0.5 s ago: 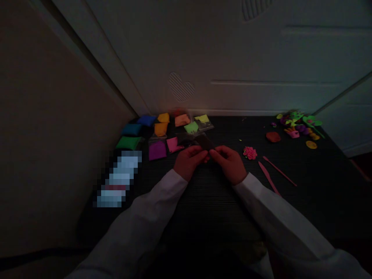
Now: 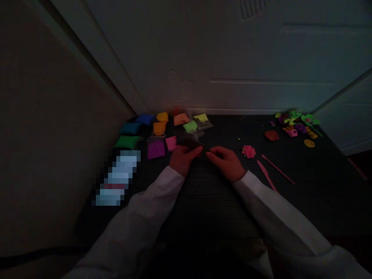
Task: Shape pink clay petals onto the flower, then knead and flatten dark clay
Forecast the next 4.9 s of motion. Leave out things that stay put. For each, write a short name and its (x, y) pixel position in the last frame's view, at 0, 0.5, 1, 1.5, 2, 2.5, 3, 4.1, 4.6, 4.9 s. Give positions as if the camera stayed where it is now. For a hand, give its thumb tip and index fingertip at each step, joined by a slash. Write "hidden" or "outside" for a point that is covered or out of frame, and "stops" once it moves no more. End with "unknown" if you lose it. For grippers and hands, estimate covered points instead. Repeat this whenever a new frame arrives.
dark clay piece: (196, 146) (196, 146) (197, 148) (198, 148) (199, 150) (199, 150) (199, 150) (210, 157) (207, 152) (208, 149)
left hand: (203, 148)/(202, 147) (201, 148)/(200, 145) (202, 151)/(202, 148) (201, 149)/(201, 146) (199, 146)/(198, 144) (196, 143)/(196, 143) (192, 139)/(196, 144) (208, 158)/(207, 151) (206, 149)/(207, 153) (204, 144)/(207, 149)
right hand: (207, 154)/(207, 155) (206, 155)/(205, 156) (206, 155)/(205, 152) (206, 156)/(205, 153) (207, 155)/(205, 153) (207, 155)/(206, 152) (208, 154)/(207, 151) (213, 150)/(211, 149) (209, 149)/(207, 151) (212, 145)/(209, 148)

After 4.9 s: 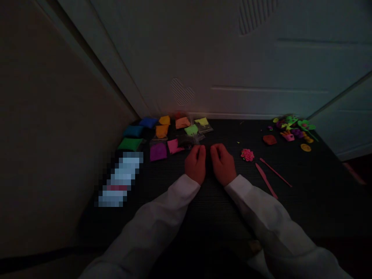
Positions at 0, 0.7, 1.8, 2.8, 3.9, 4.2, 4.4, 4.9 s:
dark clay piece: (208, 152) (211, 149) (214, 150) (205, 166) (208, 166) stops
pink plastic clay knife: (266, 180) (266, 180) (266, 180) (266, 180) (257, 171) (255, 169) stops
left hand: (205, 148)/(207, 152) (210, 147)/(210, 148) (214, 149)/(210, 147) (201, 174)/(205, 165) (200, 187)/(208, 169) (199, 190)/(208, 171) (199, 191)/(209, 171) (201, 192)/(209, 167)

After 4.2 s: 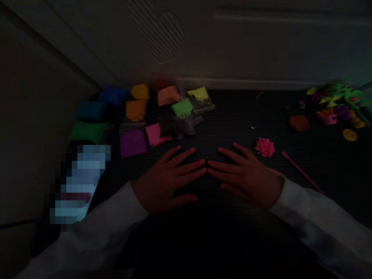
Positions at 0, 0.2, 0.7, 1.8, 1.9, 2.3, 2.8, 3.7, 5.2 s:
dark clay piece: (207, 166) (207, 165) (208, 169) (210, 171) (210, 172) (211, 171) (213, 171) (214, 170) (205, 170)
right hand: (224, 186)/(208, 173) (224, 187)/(207, 174) (223, 194)/(209, 175) (228, 195)/(213, 177) (228, 194)/(213, 179) (230, 193)/(216, 179) (234, 192)/(220, 178) (237, 194)/(223, 176) unknown

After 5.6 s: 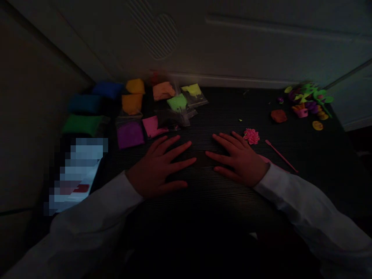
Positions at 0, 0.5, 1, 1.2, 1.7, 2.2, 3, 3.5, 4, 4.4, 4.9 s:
dark clay piece: (199, 158) (196, 160) (197, 160) (199, 162) (194, 162) (195, 164) (184, 167) (182, 168) stops
left hand: (184, 185)/(197, 161) (180, 186)/(193, 167) (183, 187)/(194, 168) (185, 188)/(197, 160) (183, 185)/(194, 168) (186, 183)/(196, 158) (186, 187)/(191, 152) (185, 187)/(191, 150) (182, 185)/(190, 157) stops

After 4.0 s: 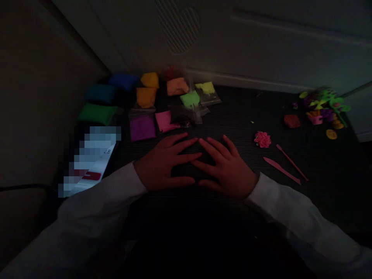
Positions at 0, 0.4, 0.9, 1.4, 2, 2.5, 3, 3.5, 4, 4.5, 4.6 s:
dark clay piece: (192, 164) (191, 164) (191, 163) (192, 163) (193, 165) (200, 164) (199, 161) (204, 159) (207, 153) (220, 132) (222, 121)
right hand: (201, 184)/(192, 162) (200, 186)/(191, 168) (200, 186)/(192, 162) (201, 187)/(192, 167) (204, 191)/(193, 174) (213, 184)/(204, 175) (212, 181)/(202, 166) (216, 166)/(213, 151) (221, 160)/(224, 153) (226, 145)/(227, 134) (226, 138)/(225, 130)

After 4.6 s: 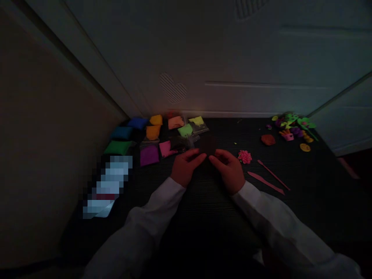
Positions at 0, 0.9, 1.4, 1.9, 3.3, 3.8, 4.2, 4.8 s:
dark clay piece: (207, 146) (203, 147) (201, 147) (197, 152) (199, 151) (197, 149) (198, 151) (199, 151)
left hand: (206, 157)/(206, 153) (206, 158)/(206, 153) (206, 158)/(205, 151) (207, 160)/(206, 156) (208, 162)/(207, 156) (208, 161)/(205, 156) (208, 162)/(206, 156) (211, 164)/(209, 157)
right hand: (211, 159)/(211, 152) (210, 157)/(209, 157) (211, 157)/(210, 159) (210, 159)/(211, 160) stops

